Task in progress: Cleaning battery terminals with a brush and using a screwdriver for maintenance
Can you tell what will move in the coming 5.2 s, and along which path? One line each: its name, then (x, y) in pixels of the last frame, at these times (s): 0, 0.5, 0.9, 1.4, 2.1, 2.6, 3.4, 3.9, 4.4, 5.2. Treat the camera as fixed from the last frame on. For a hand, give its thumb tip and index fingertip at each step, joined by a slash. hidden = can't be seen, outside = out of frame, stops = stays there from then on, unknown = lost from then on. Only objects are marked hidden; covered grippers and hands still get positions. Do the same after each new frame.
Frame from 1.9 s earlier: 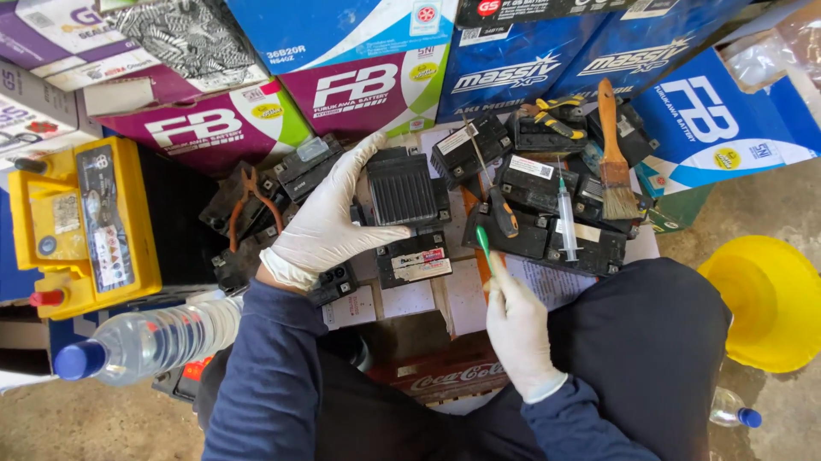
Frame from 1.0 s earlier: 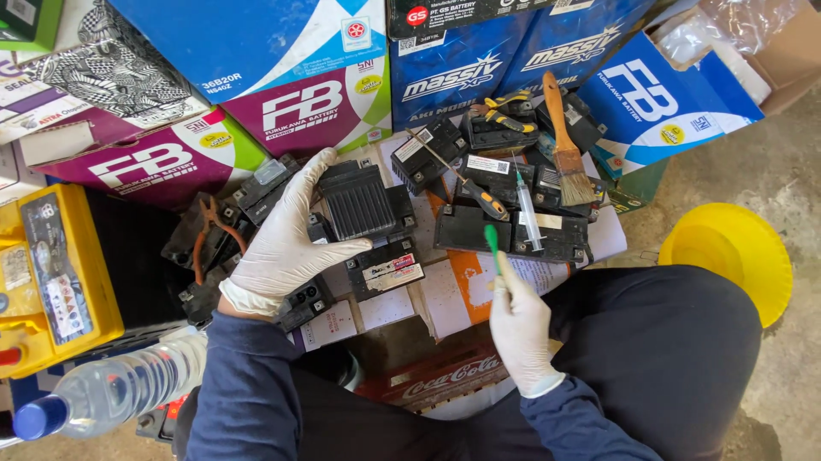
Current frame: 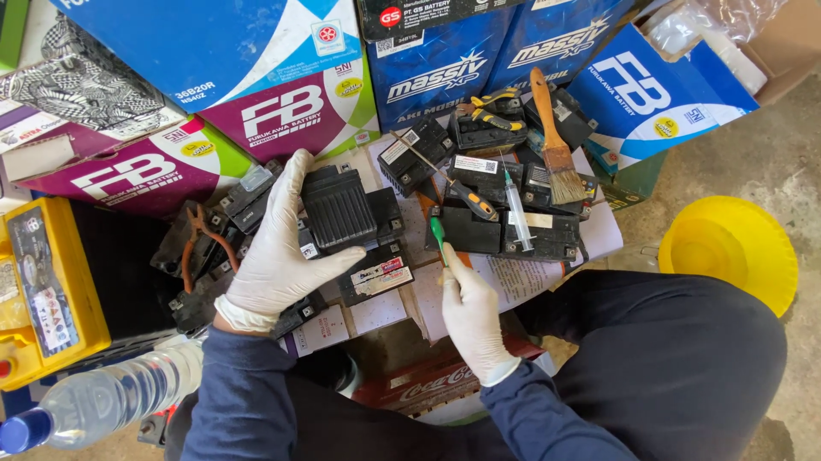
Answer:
green toothbrush: (441, 241) (476, 232) (496, 249) (456, 241) (451, 240) (467, 223) (464, 226) (452, 234) (456, 246) (455, 249)
left hand: (358, 250)/(301, 154) (429, 282)/(417, 240) (447, 275)/(458, 247) (446, 265)/(450, 239) (430, 264)/(434, 241) stops
right hand: (452, 276)/(451, 243) (476, 269)/(478, 239) (500, 285)/(498, 252) (467, 274)/(462, 244) (465, 269)/(454, 242) (480, 262)/(471, 233) (477, 267)/(466, 236) (471, 268)/(459, 239) (476, 279)/(463, 250) (473, 284)/(462, 254)

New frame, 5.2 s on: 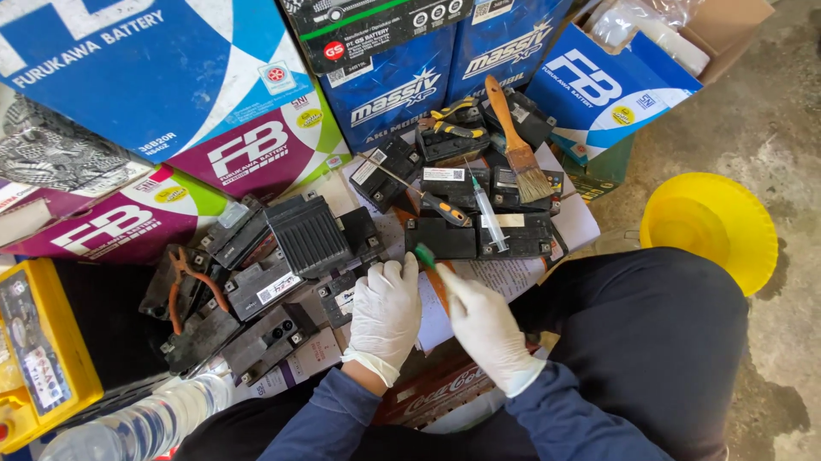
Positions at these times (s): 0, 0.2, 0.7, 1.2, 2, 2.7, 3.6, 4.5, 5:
green toothbrush: (430, 260) (438, 239) (426, 251) (436, 260) (422, 251) (432, 231) (450, 258) (444, 261) (411, 176)
left hand: (406, 279)/(409, 257) (408, 280)/(409, 258) (409, 279)/(409, 257) (410, 281)/(409, 257) (404, 280)/(409, 258) (404, 279)/(409, 257) (403, 282)/(409, 260) (417, 299)/(412, 258) (421, 294)/(426, 260)
right hand: (451, 292)/(437, 264) (454, 272)/(442, 245) (451, 282)/(436, 253) (460, 290)/(446, 263) (448, 283)/(432, 253) (449, 264)/(438, 240) (475, 292)/(462, 258) (461, 285)/(450, 249) (430, 177)/(418, 167)

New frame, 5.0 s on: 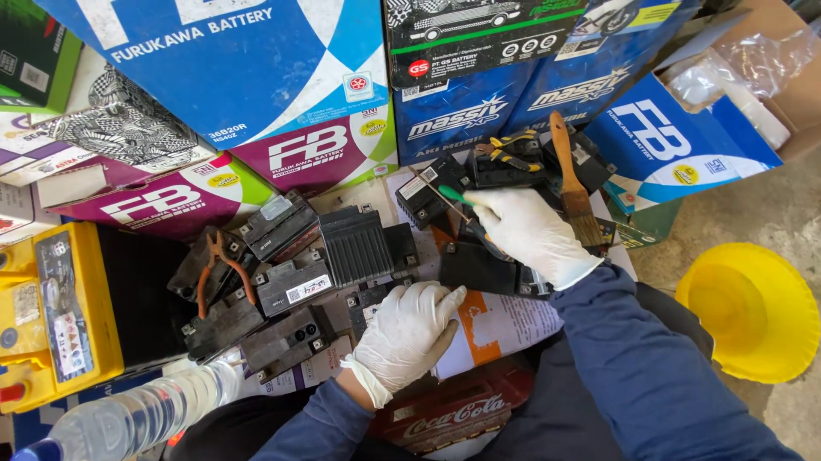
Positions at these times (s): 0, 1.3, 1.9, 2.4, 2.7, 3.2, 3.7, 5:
green toothbrush: (459, 199) (478, 154) (405, 258) (395, 233) (399, 236) (405, 264) (394, 263) (373, 296)
left hand: (450, 321)/(462, 288) (465, 313)/(477, 291) (324, 236)/(311, 203) (339, 231)/(337, 203) (339, 233)/(339, 207) stops
right hand: (481, 203)/(468, 190) (492, 171)/(484, 153) (436, 262)/(405, 258) (431, 244)/(401, 230) (433, 246)/(403, 232) (438, 266)/(406, 253) (429, 270)/(396, 256) (411, 283)/(374, 280)

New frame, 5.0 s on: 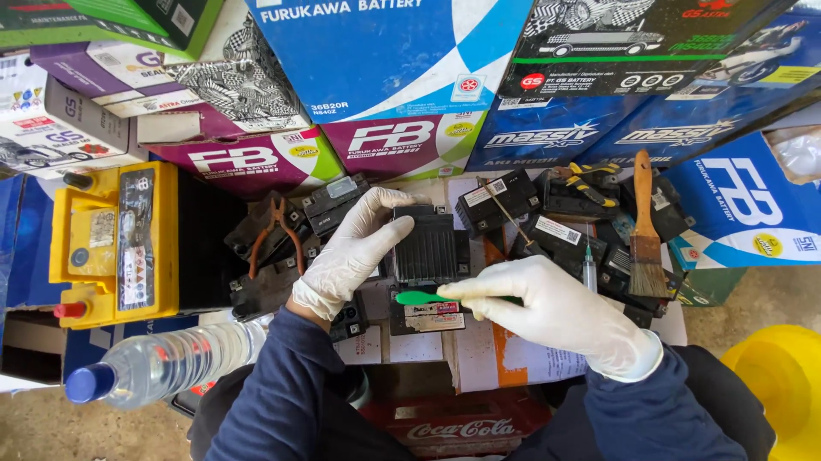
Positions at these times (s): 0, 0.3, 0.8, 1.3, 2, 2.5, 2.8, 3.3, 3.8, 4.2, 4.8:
green toothbrush: (434, 298) (438, 282) (443, 253) (430, 282) (481, 247) (497, 236) (500, 310) (478, 232) (464, 275) (509, 171) (422, 260)
left hand: (410, 221)/(412, 204) (409, 220)/(410, 202) (414, 217)/(419, 199) (411, 220)/(413, 200) (409, 219)/(413, 201) (407, 235)/(399, 191) (414, 258)/(383, 192) (457, 288)/(387, 204) (457, 298)/(402, 192) (460, 296)/(411, 197) (411, 285)/(414, 245)
right hand: (474, 294)/(438, 283) (472, 285)/(439, 271) (472, 274)/(440, 258) (463, 291)/(432, 279) (507, 262)/(476, 244) (510, 254)/(482, 231) (518, 303)/(486, 286) (496, 252)/(472, 229) (493, 269)/(463, 258) (524, 200)/(512, 175) (438, 299)/(443, 239)

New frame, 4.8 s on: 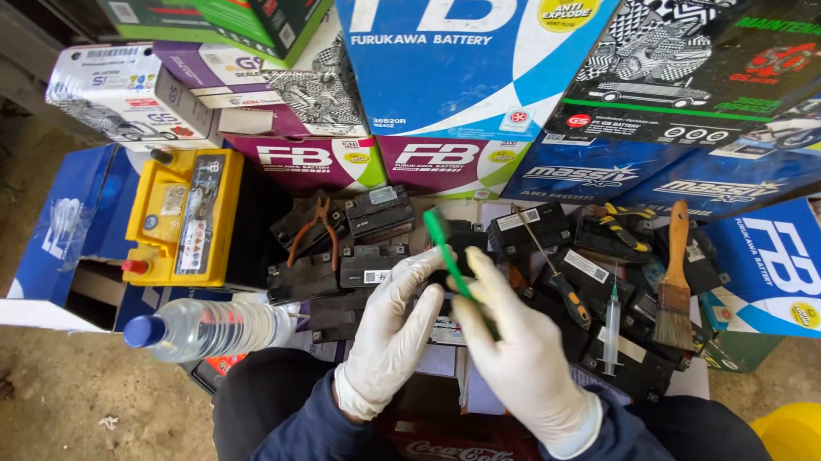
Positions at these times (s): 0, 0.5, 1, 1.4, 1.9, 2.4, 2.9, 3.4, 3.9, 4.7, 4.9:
green toothbrush: (454, 266) (364, 260) (381, 260) (380, 235) (385, 216) stops
small black battery with ribbed side: (464, 252) (464, 252) (464, 252) (464, 252) (467, 261) (456, 305) (459, 294) (469, 262) (481, 267) (483, 259) (479, 261)
left hand: (438, 291)/(445, 255) (364, 234)/(368, 230) (385, 241)/(379, 221) (378, 248)/(371, 214) (401, 256)/(410, 208) (435, 256)/(440, 223) (455, 338)/(447, 227) (488, 307)/(456, 219) (493, 302)/(450, 230) (439, 263)/(430, 220) (440, 257)/(438, 225)
right hand: (460, 310)/(474, 253) (465, 292)/(485, 236) (478, 309)/(531, 208) (466, 317)/(491, 207) (459, 312)/(467, 218) (458, 351)/(459, 288) (462, 341)/(466, 294) (491, 295)/(504, 234) (531, 286)/(534, 221) (492, 300)/(498, 243) (493, 300)/(496, 244)

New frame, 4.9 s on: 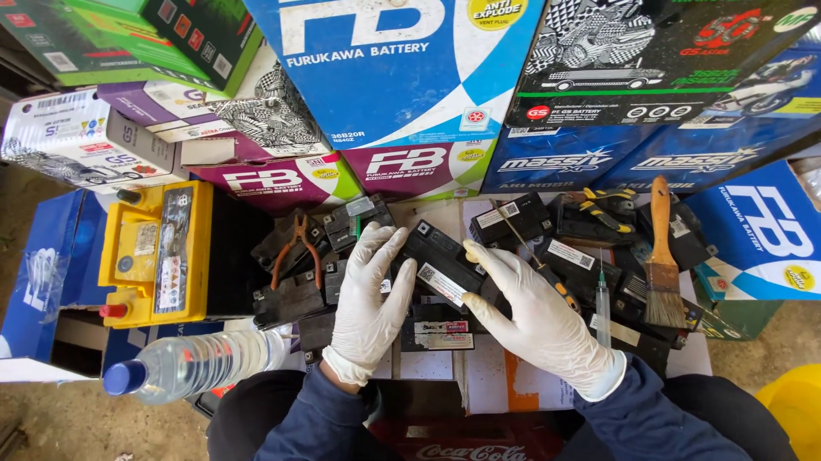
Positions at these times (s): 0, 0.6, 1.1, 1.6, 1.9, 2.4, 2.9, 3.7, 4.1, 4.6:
screwdriver with black and orange handle: (539, 262) (539, 262) (539, 262) (539, 262) (536, 262) (532, 261) (558, 241) (579, 192) (556, 222) (558, 226)
left hand: (413, 264)/(407, 231) (411, 245)/(408, 235) (418, 248)/(412, 239) (418, 246)/(408, 244) (421, 247)/(409, 223) (427, 258)/(419, 224) (482, 319)/(417, 230) (448, 311)/(410, 217) stops
right hand: (471, 300)/(467, 243) (465, 302)/(462, 245) (457, 293)/(454, 261) (429, 278)/(434, 253) (457, 263)/(452, 247) (537, 288)/(547, 266) (558, 257)/(558, 236) (618, 201)/(612, 179) (589, 214)/(602, 171) (579, 215)/(606, 169)

